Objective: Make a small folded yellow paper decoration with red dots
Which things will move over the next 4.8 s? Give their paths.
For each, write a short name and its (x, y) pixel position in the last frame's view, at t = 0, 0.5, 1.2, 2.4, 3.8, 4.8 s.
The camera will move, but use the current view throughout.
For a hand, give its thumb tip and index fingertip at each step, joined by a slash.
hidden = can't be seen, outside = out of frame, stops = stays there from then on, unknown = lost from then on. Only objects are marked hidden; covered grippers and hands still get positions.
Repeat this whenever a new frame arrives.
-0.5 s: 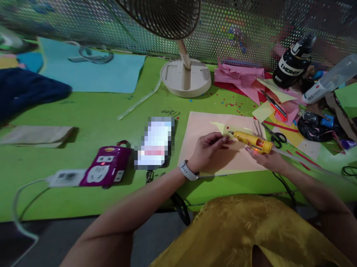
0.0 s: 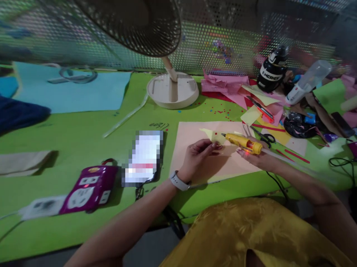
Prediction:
yellow hot glue gun: (243, 142) (283, 138) (294, 137) stops
metal tweezers: (247, 131) (247, 131) (247, 131) (243, 141) (253, 102) (245, 100)
left hand: (218, 145)/(218, 144) (218, 143)/(215, 144) (215, 142)/(213, 142) (214, 139)/(211, 140) stops
right hand: (238, 151)/(240, 149) (284, 144)/(284, 140) (299, 145)/(299, 138) (248, 149)/(242, 151) (240, 107)/(242, 106) (233, 105)/(234, 105)

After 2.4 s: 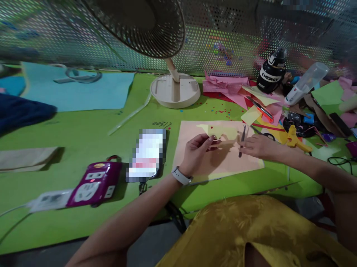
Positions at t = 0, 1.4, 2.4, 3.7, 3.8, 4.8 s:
metal tweezers: (243, 140) (253, 102) (245, 100) (237, 121) (236, 122) (239, 127)
right hand: (248, 148)/(242, 150) (240, 107)/(242, 106) (233, 105)/(235, 106) (222, 125)/(223, 125) (222, 126)/(223, 126) (224, 130)/(222, 129)

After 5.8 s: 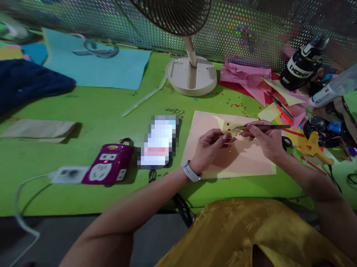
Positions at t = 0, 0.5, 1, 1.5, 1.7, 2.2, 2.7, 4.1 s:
folded yellow paper cutout: (230, 130) (231, 130) (232, 131) (234, 135) stops
left hand: (230, 135)/(225, 134) (230, 136)/(226, 135) (232, 137)/(227, 136) (233, 139)/(227, 139) (232, 140)/(227, 139) (232, 139)/(223, 140) (233, 140)/(223, 141) (233, 141)/(224, 138)

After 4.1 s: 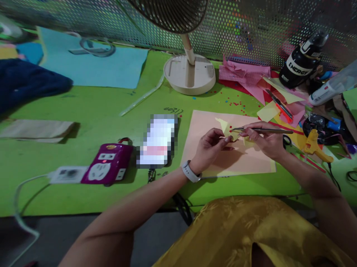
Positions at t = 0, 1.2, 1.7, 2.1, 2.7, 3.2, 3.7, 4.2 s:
folded yellow paper cutout: (233, 133) (233, 135) (233, 137) (234, 136) (233, 135) (239, 136) (241, 138) (234, 129)
metal tweezers: (263, 131) (260, 136) (260, 137) (262, 134) (252, 136) (260, 135) (257, 135) (274, 137)
left hand: (232, 139)/(223, 137) (229, 137)/(223, 133) (228, 136)/(222, 130) (229, 137)/(223, 130) (230, 136)/(223, 128) (216, 125)/(223, 127) (230, 136)/(229, 139) (226, 130)/(220, 133)
right hand: (246, 132)/(243, 129) (244, 137)/(240, 133) (244, 138)/(240, 134) (247, 135)/(244, 128) (236, 138)/(234, 129) (242, 137)/(240, 126) (242, 137)/(238, 129) (260, 136)/(258, 124)

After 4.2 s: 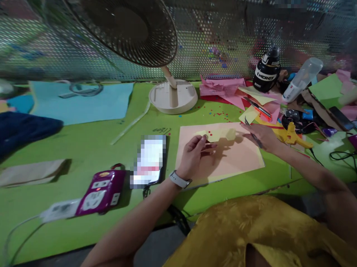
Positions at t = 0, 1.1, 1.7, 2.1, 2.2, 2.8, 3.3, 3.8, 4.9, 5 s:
yellow hot glue gun: (291, 134) (291, 134) (295, 134) (282, 131) (264, 135) (250, 138) (237, 141) (236, 142) stops
right hand: (243, 136)/(240, 126) (265, 139)/(254, 136) (299, 141)/(300, 131) (276, 141)/(273, 139) (258, 144)/(256, 144) unknown

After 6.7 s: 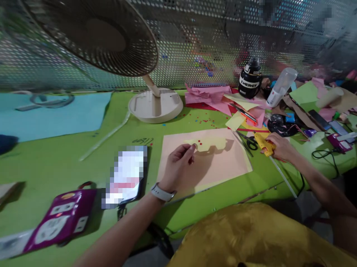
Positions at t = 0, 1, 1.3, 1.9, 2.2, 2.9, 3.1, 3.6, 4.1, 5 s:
yellow hot glue gun: (263, 144) (275, 132) stops
metal tweezers: (243, 144) (243, 144) (240, 142) (242, 142) (240, 136) (237, 126) (233, 114) (218, 108) (219, 109) (217, 112)
right hand: (263, 150)/(264, 143) (256, 145)/(261, 145) (245, 149)/(247, 146) (247, 146)/(241, 139) (247, 140)/(243, 138) (231, 127)/(235, 129) (225, 119)/(228, 121) (208, 109)/(213, 114) (210, 111)/(212, 114) (209, 114)/(211, 116)

